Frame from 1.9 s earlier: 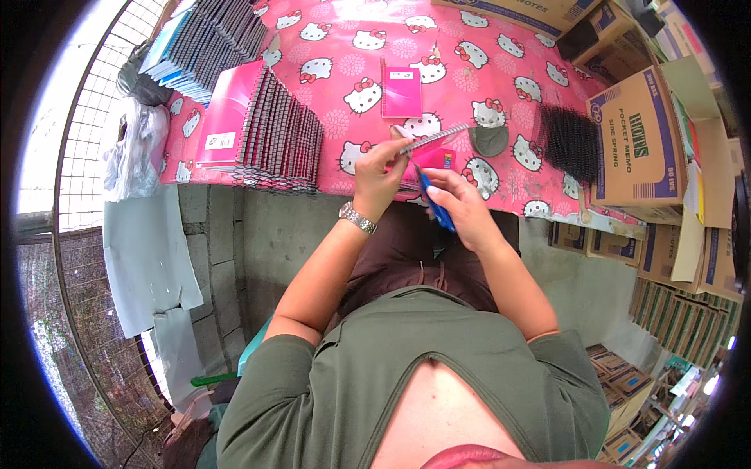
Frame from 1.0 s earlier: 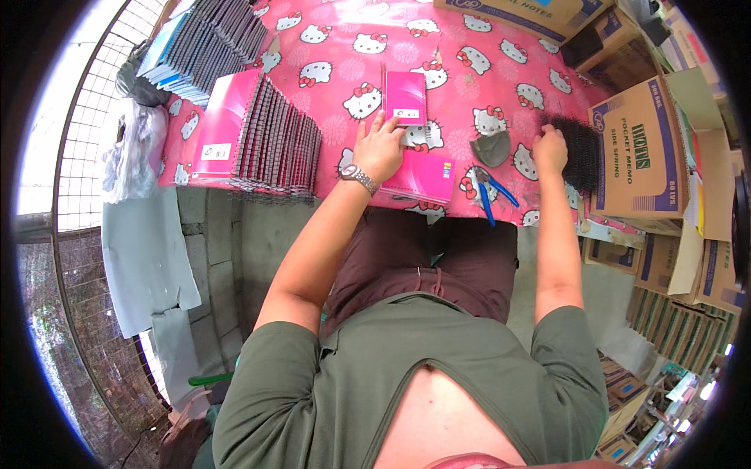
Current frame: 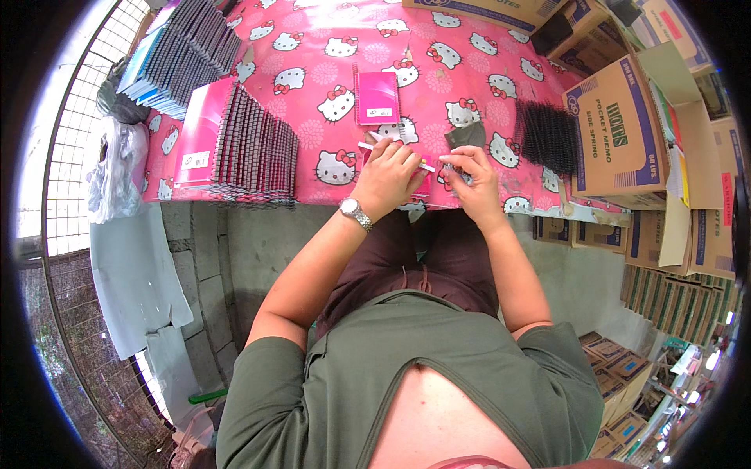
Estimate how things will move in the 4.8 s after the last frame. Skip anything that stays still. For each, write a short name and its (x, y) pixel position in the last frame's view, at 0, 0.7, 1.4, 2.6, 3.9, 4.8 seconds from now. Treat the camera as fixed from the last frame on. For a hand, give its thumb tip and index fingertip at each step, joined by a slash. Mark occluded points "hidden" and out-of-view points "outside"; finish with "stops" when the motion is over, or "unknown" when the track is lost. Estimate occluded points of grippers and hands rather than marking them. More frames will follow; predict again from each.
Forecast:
blue-handled cutting pliers: (466, 178) (466, 178) (466, 178) (466, 178) (404, 194) (458, 176)
gray-green rubber pad: (466, 136) (466, 136) (444, 175) (416, 152) (457, 120) (457, 120)
pink pocket notebook: (397, 162) (393, 158) (403, 170) (409, 166) (412, 141) (375, 96)
black spiral coil: (452, 169) (450, 170) (438, 190) (411, 164) (414, 138) (353, 97)
left hand: (421, 172)/(416, 159) (424, 173)/(428, 160) (413, 183)/(407, 164) (395, 163)/(393, 147) (380, 152)/(381, 143) (401, 197)/(405, 185)
right hand: (447, 174)/(443, 161) (441, 176)/(441, 158) (457, 192)/(434, 171) (430, 164)/(410, 147) (409, 187)/(400, 173) (525, 123)/(530, 116)

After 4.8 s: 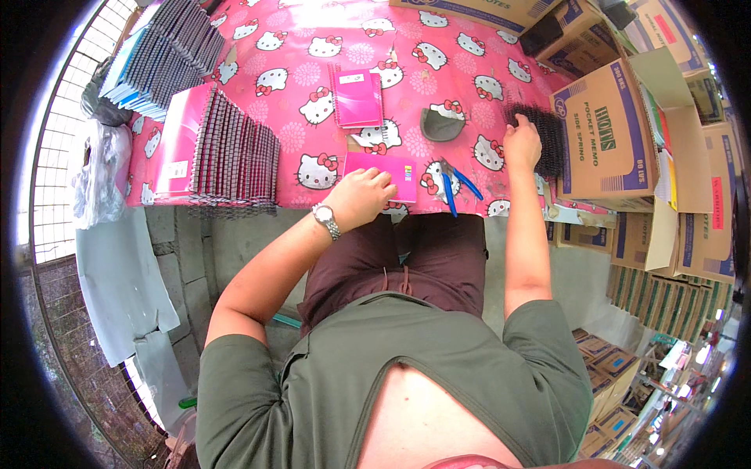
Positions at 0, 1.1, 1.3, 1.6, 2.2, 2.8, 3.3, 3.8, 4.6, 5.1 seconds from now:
blue-handled cutting pliers: (453, 183) (453, 183) (453, 183) (453, 183) (453, 183) (453, 183) (453, 183) (422, 197) (367, 205) (445, 188)
gray-green rubber pad: (442, 124) (442, 124) (442, 124) (431, 125) (441, 191) (418, 174) (410, 152) (428, 129) stops
pink pocket notebook: (381, 177) (373, 172) (369, 172) (375, 173) (392, 178) (393, 183) (394, 177) (381, 157) (387, 155) (370, 77)
black spiral coil: (512, 120) (434, 186) (427, 186) (435, 221) (417, 197) (402, 184) (402, 174) (385, 154) (389, 152) hidden
left hand: (384, 201)/(388, 190) (404, 188)/(412, 174) (404, 192)/(407, 180) (405, 193)/(401, 176) (397, 196)/(394, 174) (382, 181)/(379, 160) (385, 174)/(383, 155) (362, 166)/(358, 158) (362, 172)/(366, 164) (385, 74)/(384, 60)
right hand: (511, 126)/(516, 120) (431, 186)/(427, 166) (425, 188)/(423, 167) (423, 133)/(441, 120) (453, 211)/(427, 186) (426, 190)/(408, 166) (410, 169)/(402, 145) (431, 209)/(440, 187) (377, 200)/(374, 184) (444, 196)/(451, 172)

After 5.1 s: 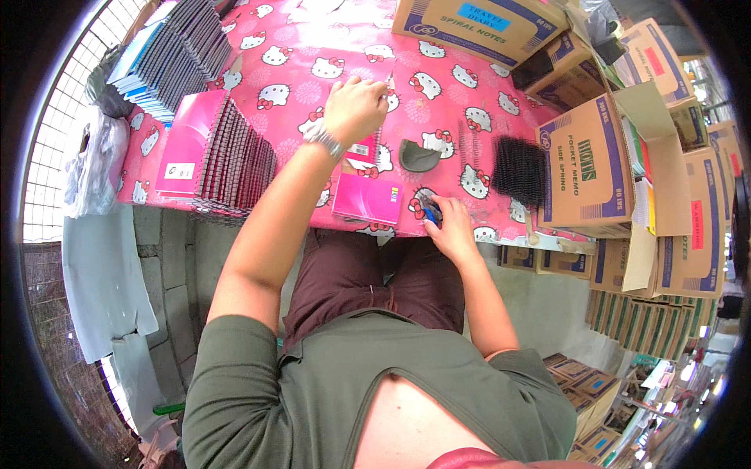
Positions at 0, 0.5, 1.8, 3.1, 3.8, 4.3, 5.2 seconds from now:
blue-handled cutting pliers: (431, 212) (429, 220) (429, 220) (429, 220) (429, 220) (429, 220) (378, 226)
gray-green rubber pad: (418, 156) (418, 156) (418, 156) (414, 204) (394, 191) (436, 173) (425, 170)
pink pocket notebook: (366, 103) (352, 126) stops
pink pocket notebook: (367, 198) (367, 200) (365, 188) (371, 202) (381, 202) (380, 182) (383, 170)
black spiral coil: (462, 141) (459, 139) (418, 206) (410, 230) (386, 201) (384, 178) (385, 166)
left hand: (381, 101)/(380, 87) (377, 229)/(385, 215) (391, 207)/(398, 194) (393, 219)/(387, 193) (370, 198)/(371, 179) (363, 187)/(358, 179) (353, 178)/(353, 169)
right hand: (428, 221)/(435, 198) (457, 146)/(465, 139) (415, 208)/(416, 188) (416, 217)/(401, 195) (400, 203)/(383, 183) (440, 187)/(460, 165) (384, 225)/(375, 208)

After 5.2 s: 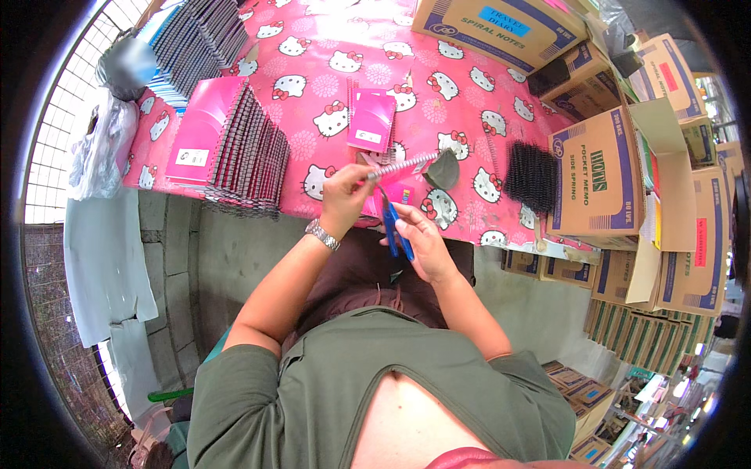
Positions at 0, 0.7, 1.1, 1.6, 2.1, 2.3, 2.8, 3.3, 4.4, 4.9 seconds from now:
blue-handled cutting pliers: (393, 224) (436, 223) stops
gray-green rubber pad: (442, 170) (442, 170) (442, 170) (442, 170) (442, 170) (442, 170) (442, 170) (440, 173) (406, 200) (393, 184)
pink pocket notebook: (401, 168) (372, 119) stops
pink pocket notebook: (399, 196) (393, 201) (384, 199) (380, 189) (375, 191) (374, 190) (369, 193) (367, 193) (370, 201) (376, 200)
black spiral coil: (404, 164) (353, 115) stops
black spiral coil: hidden (486, 146) (499, 152) (425, 206) (418, 209) (417, 207) (419, 210) (415, 233) (401, 217) (387, 200)
left hand: (370, 174)/(370, 165) (385, 223)/(393, 191) (384, 219)/(390, 198) (395, 204)/(398, 196) (394, 209)/(392, 200) (394, 207)/(393, 198) (394, 210)/(399, 196) (391, 207)/(392, 195) (387, 217)/(381, 194) (366, 200)/(366, 185)
right hand: (398, 223)/(390, 205) (479, 154)/(489, 145) (497, 156)/(502, 142) (426, 212)/(423, 193) (419, 218)/(405, 199) (421, 211)/(410, 193) (413, 216)/(414, 196) (437, 173)/(445, 159) (420, 223)/(403, 201) (411, 195)/(389, 182)

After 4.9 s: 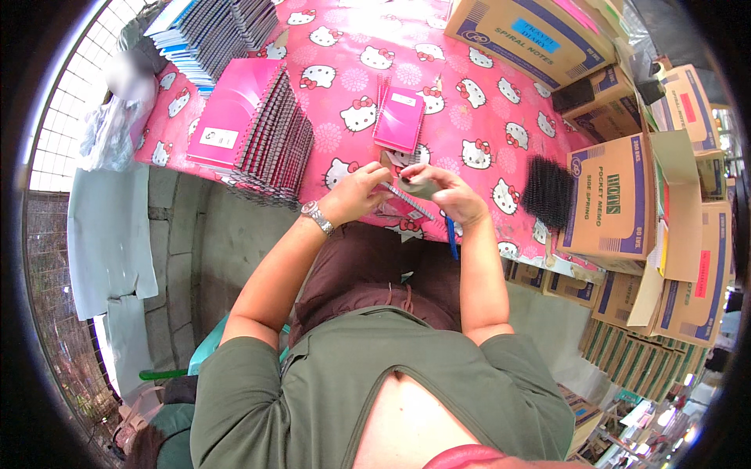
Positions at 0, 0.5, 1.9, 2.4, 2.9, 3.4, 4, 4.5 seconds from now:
blue-handled cutting pliers: (452, 233) (452, 233) (446, 228) (477, 198) (477, 198) (477, 198) hidden hidden
gray-green rubber pad: (420, 186) (468, 161) (479, 162) stops
pink pocket notebook: (404, 200) (406, 193) (413, 174) (406, 116) (458, 186) (452, 220) (267, 66) (225, 97)
small stack of pink notebooks: (399, 121) (399, 121) (399, 121) (405, 119) (458, 187) (460, 220) (272, 63) (234, 97)
black spiral coil: (408, 200) (411, 191) (416, 173) hidden hidden hidden hidden hidden
left hand: (386, 198)/(388, 183) (388, 189)/(387, 178) (392, 165)/(398, 155) (392, 119)/(375, 95) (444, 193)/(456, 155) (440, 219)/(456, 184) (254, 52)/(267, 28) (196, 88)/(216, 74)
right hand: (434, 199)/(413, 183) (455, 170)/(473, 149) (437, 229)/(442, 208) (417, 132)/(428, 122) (462, 193)/(469, 177) (437, 227)/(463, 216) (335, 63)/(377, 8) (294, 29)/(297, 20)

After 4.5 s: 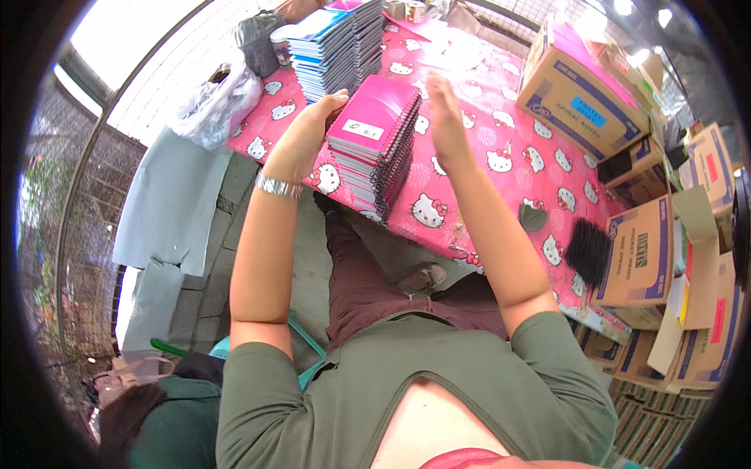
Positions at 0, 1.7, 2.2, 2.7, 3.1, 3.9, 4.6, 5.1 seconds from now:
blue-handled cutting pliers: hidden (454, 180) (424, 154) (404, 143) (404, 145) (423, 150) (412, 157) (416, 164)
left hand: (343, 98)/(351, 94) (335, 323)/(334, 332) (309, 259)/(314, 274) (367, 158)/(355, 160) (362, 161)/(357, 165) (364, 169)/(360, 174) (356, 170)/(355, 173) (359, 175)/(358, 177)
right hand: (428, 80)/(423, 73) (441, 191)/(443, 178) (423, 162)/(430, 143) (411, 146)/(416, 127) (419, 141)/(422, 135) (427, 145)/(426, 131) (420, 157)/(420, 144) (419, 163)/(420, 147)

